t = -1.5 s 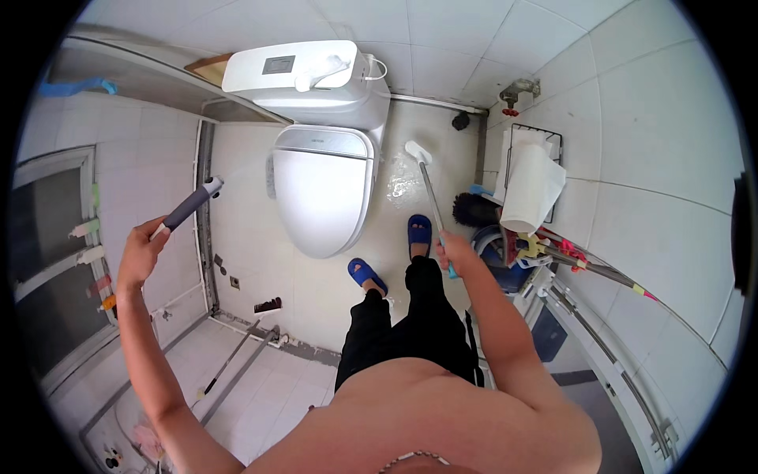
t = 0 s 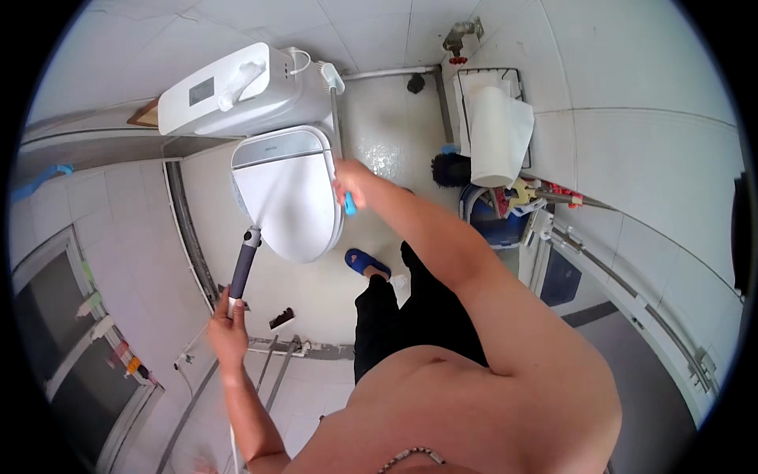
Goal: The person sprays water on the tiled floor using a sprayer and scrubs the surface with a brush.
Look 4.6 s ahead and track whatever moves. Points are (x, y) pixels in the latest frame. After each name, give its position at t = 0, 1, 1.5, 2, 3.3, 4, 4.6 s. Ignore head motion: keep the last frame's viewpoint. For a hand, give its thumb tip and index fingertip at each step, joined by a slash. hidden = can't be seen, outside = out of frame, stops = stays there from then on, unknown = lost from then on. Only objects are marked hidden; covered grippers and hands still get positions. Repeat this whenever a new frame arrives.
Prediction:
gray handheld water sprayer: (244, 267) (344, 291) (332, 289) (322, 287) (327, 287) (317, 291) (282, 297)
long-handled white scrub brush: (338, 133) (387, 253) (352, 221) (340, 250) (357, 251) (351, 291) (310, 299)
left hand: (239, 296)/(230, 285) (348, 301)/(345, 304) (338, 301)/(335, 302) (328, 300)/(326, 302) (332, 299)/(328, 301) (323, 301)/(322, 303) (284, 308)/(288, 307)
right hand: (336, 158)/(334, 173) (392, 275)/(386, 280) (348, 239)/(345, 252) (339, 268)/(333, 283) (362, 280)/(363, 299) (357, 315)/(358, 328) (318, 313)/(318, 317)

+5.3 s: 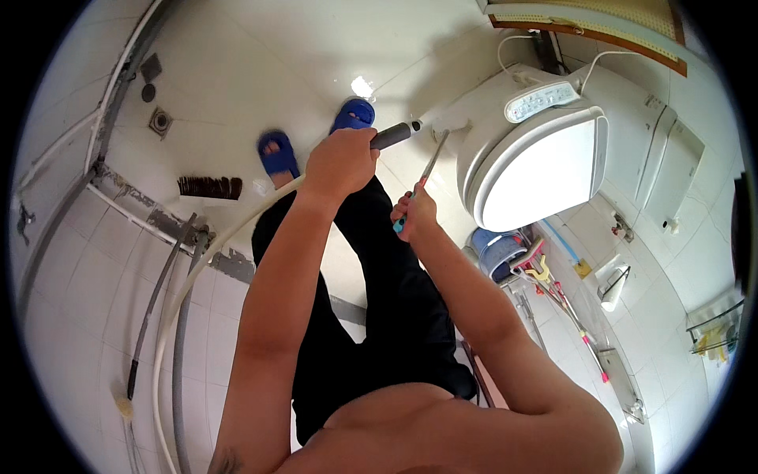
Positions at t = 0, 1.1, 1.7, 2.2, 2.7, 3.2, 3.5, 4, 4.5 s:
gray handheld water sprayer: (392, 135) (388, 85) (394, 99) (387, 108) (392, 102) (398, 102) (400, 86) (406, 73) (391, 69)
long-handled white scrub brush: (430, 167) (444, 142) (442, 156) (436, 157) (431, 163) (447, 151) (467, 109) (493, 88) (493, 92)
left hand: (373, 148)/(371, 129) (363, 94)/(363, 83) (367, 106)/(368, 95) (362, 116)/(358, 109) (366, 114)/(367, 103) (372, 115)/(372, 105) (375, 98)/(375, 87) (378, 83)/(378, 73) (367, 81)/(365, 69)
right hand: (420, 179)/(410, 192) (441, 151)/(428, 162) (428, 180)/(417, 192) (424, 174)/(413, 187) (417, 184)/(405, 198) (437, 175)/(424, 191) (459, 125)/(440, 136) (484, 94)/(472, 95) (492, 95)/(478, 97)

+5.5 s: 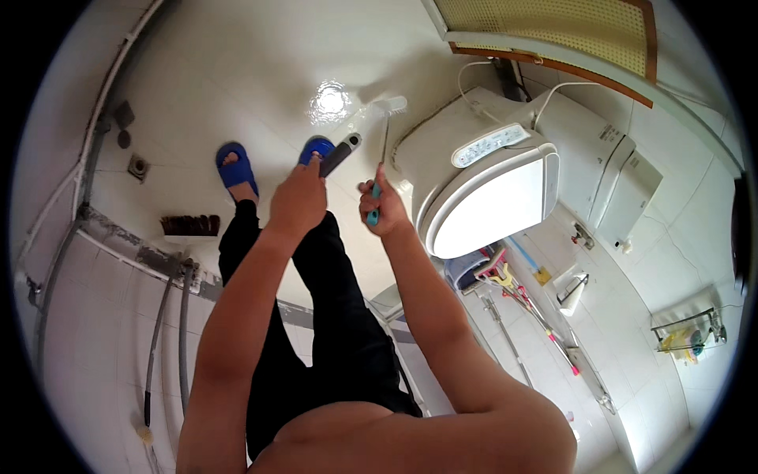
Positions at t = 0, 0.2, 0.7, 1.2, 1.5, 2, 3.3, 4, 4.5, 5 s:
gray handheld water sprayer: (338, 155) (340, 160) (307, 157) (300, 133) (305, 138) (312, 153) (396, 73) (437, 51) (441, 41) (360, 66)
long-handled white scrub brush: (384, 152) (355, 125) (313, 146) (315, 119) (317, 125) (318, 133) (495, 101) (501, 98) (497, 101) (481, 100)
left hand: (321, 176)/(314, 156) (329, 191)/(318, 171) (155, 438)/(141, 428) unknown
right hand: (384, 164)/(372, 181) (334, 172)/(327, 180) (298, 143)/(300, 152) (286, 123)/(284, 135) (290, 131)/(288, 143) (299, 169)/(292, 156) (487, 106)/(490, 110) (496, 103)/(495, 104) (491, 102)/(493, 104) (460, 118)/(453, 122)

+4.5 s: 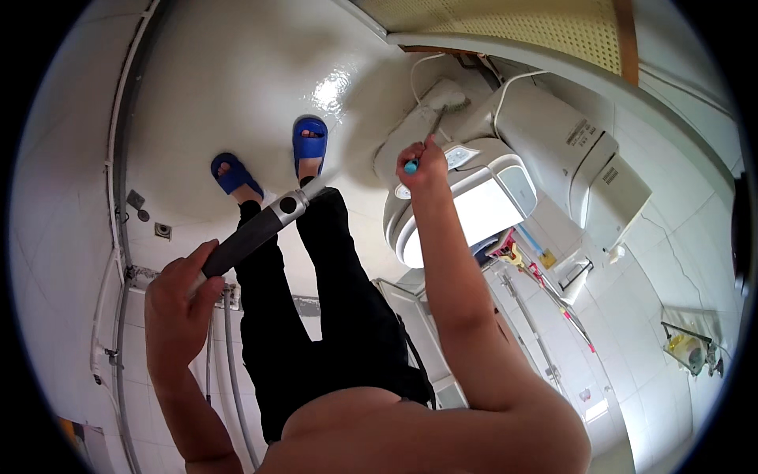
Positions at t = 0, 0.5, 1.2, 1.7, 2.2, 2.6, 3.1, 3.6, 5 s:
gray handheld water sprayer: (251, 236) (244, 219) (224, 250) (230, 237) (242, 233) (234, 248) (227, 252) (284, 245) (289, 294)
long-handled white scrub brush: (434, 128) (409, 138) (367, 177) (380, 159) (392, 155) (413, 151) (426, 134) (464, 144) (401, 197)
left hand: (220, 273)/(213, 239) (217, 254)/(213, 230) (216, 272)/(212, 245) (208, 263)/(206, 236) (211, 265)/(209, 237) (207, 282)/(202, 249) (201, 288)/(194, 254) (214, 289)/(209, 254) (258, 334)/(247, 301)
right hand: (429, 129)/(428, 134) (390, 164)/(382, 172) (349, 189)/(347, 192) (367, 164)/(361, 171) (375, 169)/(368, 177) (405, 163)/(394, 176) (420, 136)/(410, 143) (416, 132)/(408, 141) (392, 245)/(388, 244)

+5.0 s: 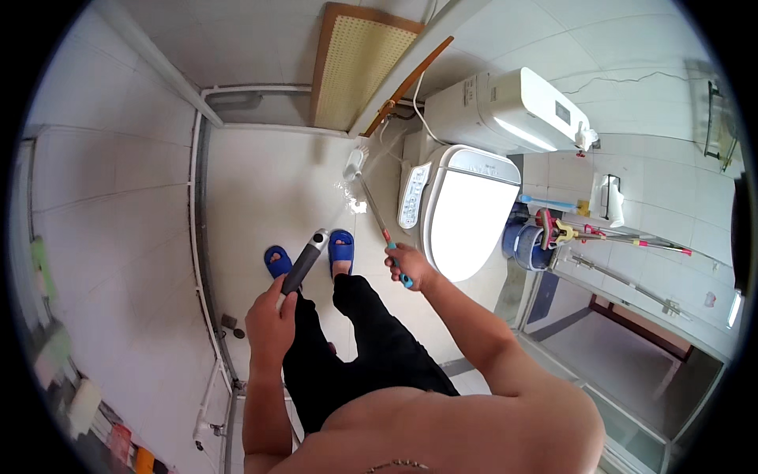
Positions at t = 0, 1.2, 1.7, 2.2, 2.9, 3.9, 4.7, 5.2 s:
gray handheld water sprayer: (303, 263) (335, 277) (284, 304) (272, 347) (291, 323) (284, 343) (283, 334) (296, 350)
long-handled white scrub brush: (375, 213) (422, 216) (365, 236) (338, 256) (262, 226) (268, 270) (241, 274) (289, 315)
left hand: (292, 292)/(283, 273) (329, 301)/(314, 285) (290, 322)/(284, 321) (281, 358)/(283, 357) (300, 334)/(299, 334) (292, 347)/(294, 346) (294, 338)/(294, 339) (303, 350)/(307, 351)
right hand: (388, 245)/(388, 248) (420, 244)/(421, 248) (386, 263)/(389, 271) (366, 272)/(376, 281) (289, 244)/(299, 241) (286, 259)/(279, 255) (253, 266)/(266, 250) (301, 296)/(298, 293)

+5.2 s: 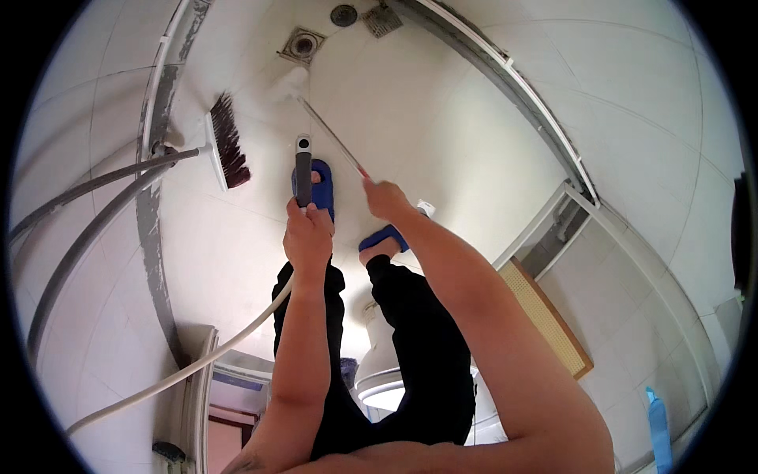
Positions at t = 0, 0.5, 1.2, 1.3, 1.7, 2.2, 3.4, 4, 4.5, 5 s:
gray handheld water sprayer: (303, 173) (271, 180) (260, 184) (256, 188) (249, 200) (270, 202) (280, 191) (251, 233) (191, 302) (178, 325)
long-handled white scrub brush: (335, 141) (325, 117) (337, 129) (327, 100) (354, 141) (344, 116) (351, 115) (375, 207) (355, 260) (297, 321)
left hand: (310, 205)/(295, 198) (285, 207)/(273, 202) (271, 213)/(260, 207) (269, 216)/(258, 209) (260, 231)/(247, 220) (277, 229)/(267, 220) (284, 223)/(272, 212) (257, 259)/(245, 247) (195, 326)/(190, 319) (182, 341)/(179, 335)
right hand: (376, 197)/(374, 185) (357, 163)/(367, 169) (351, 166)/(365, 192) (346, 139)/(354, 168) (369, 173)/(374, 199) (359, 158)/(371, 173) (359, 165)/(368, 174) (385, 244)/(393, 263) (365, 302)/(374, 305) (313, 351)/(319, 358)

